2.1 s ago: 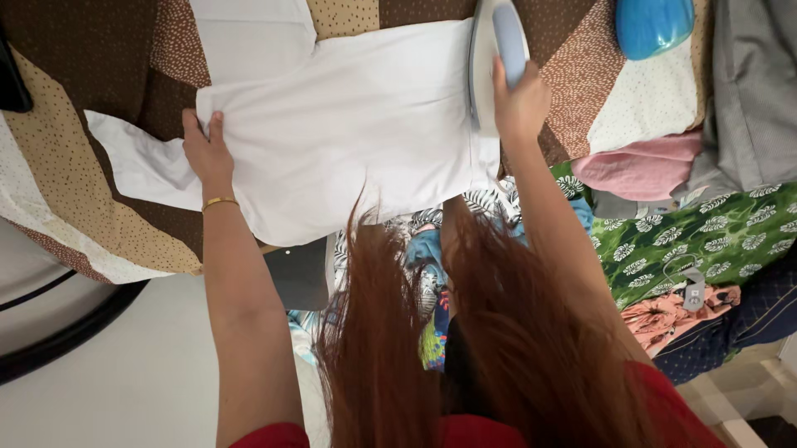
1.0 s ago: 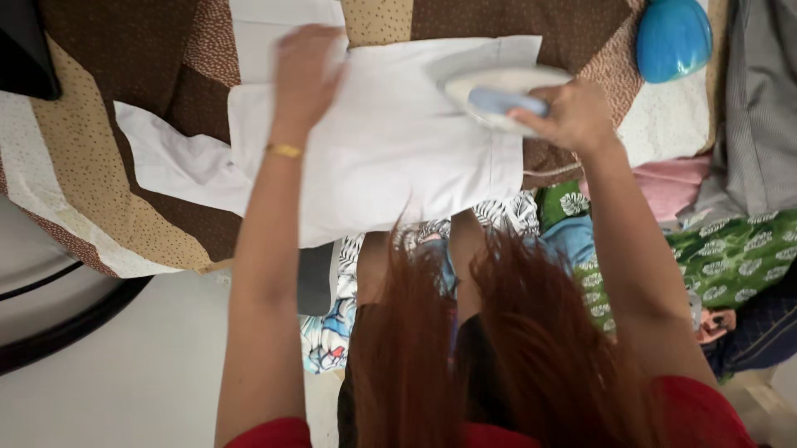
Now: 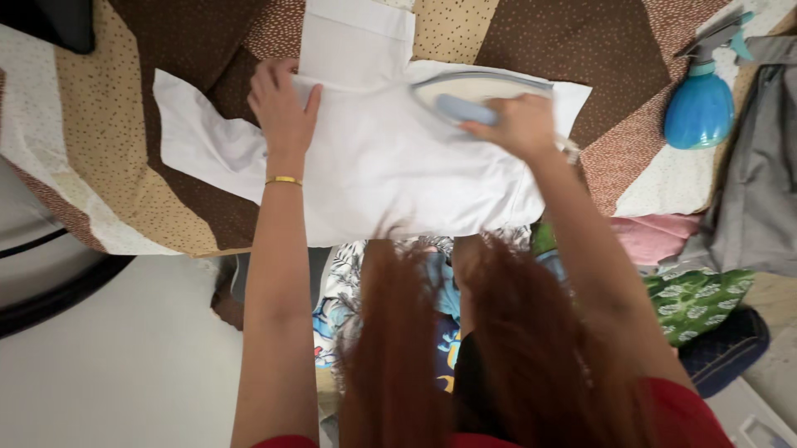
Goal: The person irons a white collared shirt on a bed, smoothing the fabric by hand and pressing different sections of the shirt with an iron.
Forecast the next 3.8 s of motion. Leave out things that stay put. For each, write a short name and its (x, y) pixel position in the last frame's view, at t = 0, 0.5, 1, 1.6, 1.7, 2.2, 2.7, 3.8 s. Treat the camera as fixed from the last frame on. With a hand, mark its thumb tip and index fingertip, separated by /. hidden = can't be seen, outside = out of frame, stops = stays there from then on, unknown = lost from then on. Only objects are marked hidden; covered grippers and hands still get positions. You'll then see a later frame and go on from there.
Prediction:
white collared shirt: (392, 156) (396, 154) (394, 156) (392, 161) (389, 161) (390, 159) (421, 151) (412, 153)
white and blue iron: (479, 102) (498, 104) (509, 105) (500, 109) (479, 110) (465, 99) (504, 169) (474, 173)
left hand: (320, 86)/(294, 63) (294, 91)/(278, 88) (293, 90)/(278, 90) (296, 94)/(282, 92) (295, 94)/(283, 91) (297, 92)/(284, 87) (313, 125)/(304, 131) (312, 126)/(305, 131)
right hand: (460, 130)/(486, 108) (479, 136)/(501, 108) (499, 137)/(523, 112) (483, 145)/(503, 117) (461, 143)/(484, 119) (444, 131)/(469, 110) (488, 195)/(507, 174) (460, 201)/(479, 180)

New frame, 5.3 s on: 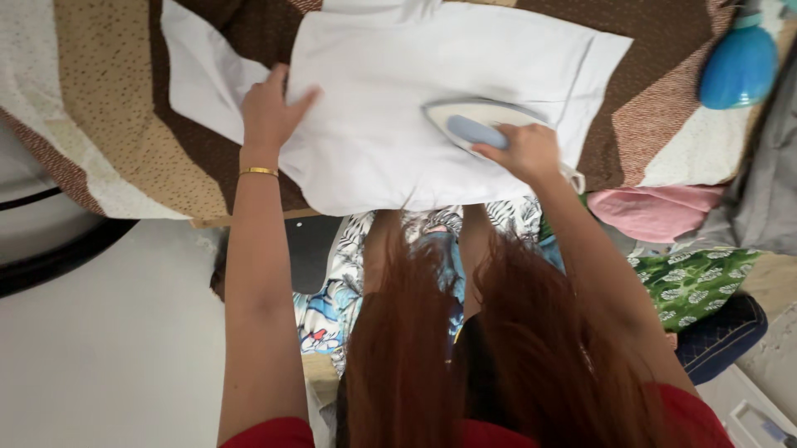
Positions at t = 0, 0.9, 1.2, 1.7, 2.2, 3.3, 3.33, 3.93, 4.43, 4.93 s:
white collared shirt: (411, 109) (436, 84) (443, 83) (449, 92) (433, 101) (456, 115) (457, 112) (467, 42) outside outside
white and blue iron: (488, 131) (385, 104) (400, 100) (376, 69) (519, 105) (609, 107) stops
left hand: (315, 96)/(289, 78) (297, 115)/(288, 106) (296, 120)/(288, 110) (296, 127)/(287, 118) (312, 94)/(291, 63) (380, 21)/(366, 11) (379, 21)/(367, 11) outside outside (330, 103)/(326, 104)
right hand: (473, 151)/(495, 131) (366, 128)/(396, 119) (371, 116)/(403, 101) (353, 88)/(391, 84) (523, 124)/(545, 122) (593, 73)/(639, 50) (593, 69)/(633, 48) outside outside (575, 87)/(561, 68)

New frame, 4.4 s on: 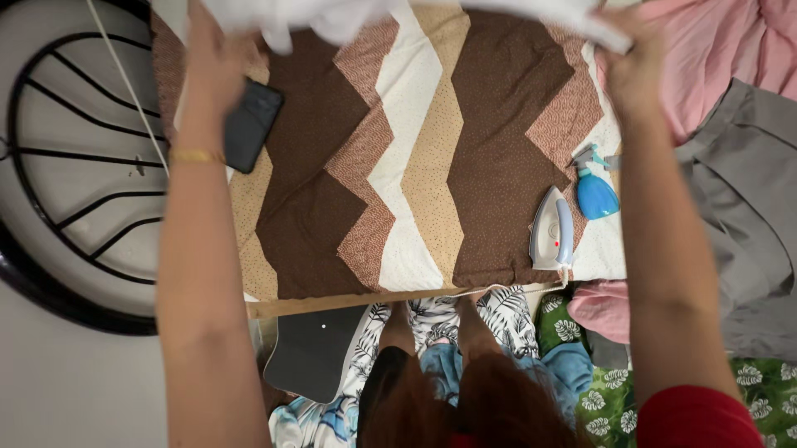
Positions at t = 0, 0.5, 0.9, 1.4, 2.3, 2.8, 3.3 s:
white collared shirt: (398, 10) (411, 131) (416, 148) (417, 161) (414, 155) (406, 160) (401, 164)
white and blue iron: (552, 231) (552, 231) (552, 231) (552, 231) (402, 186) (453, 196) (447, 189)
left hand: (250, 45)/(236, 17) (335, 223)/(332, 225) (333, 245)/(332, 244) (329, 192)/(321, 200) (311, 179)/(312, 181) (314, 179)/(315, 183) (318, 172)/(313, 171)
right hand: (598, 52)/(595, 27) (519, 203)/(503, 191) (523, 217)/(511, 207) (559, 215)/(588, 198) (388, 195)/(408, 186) (437, 205)/(459, 198) (429, 201)/(452, 191)

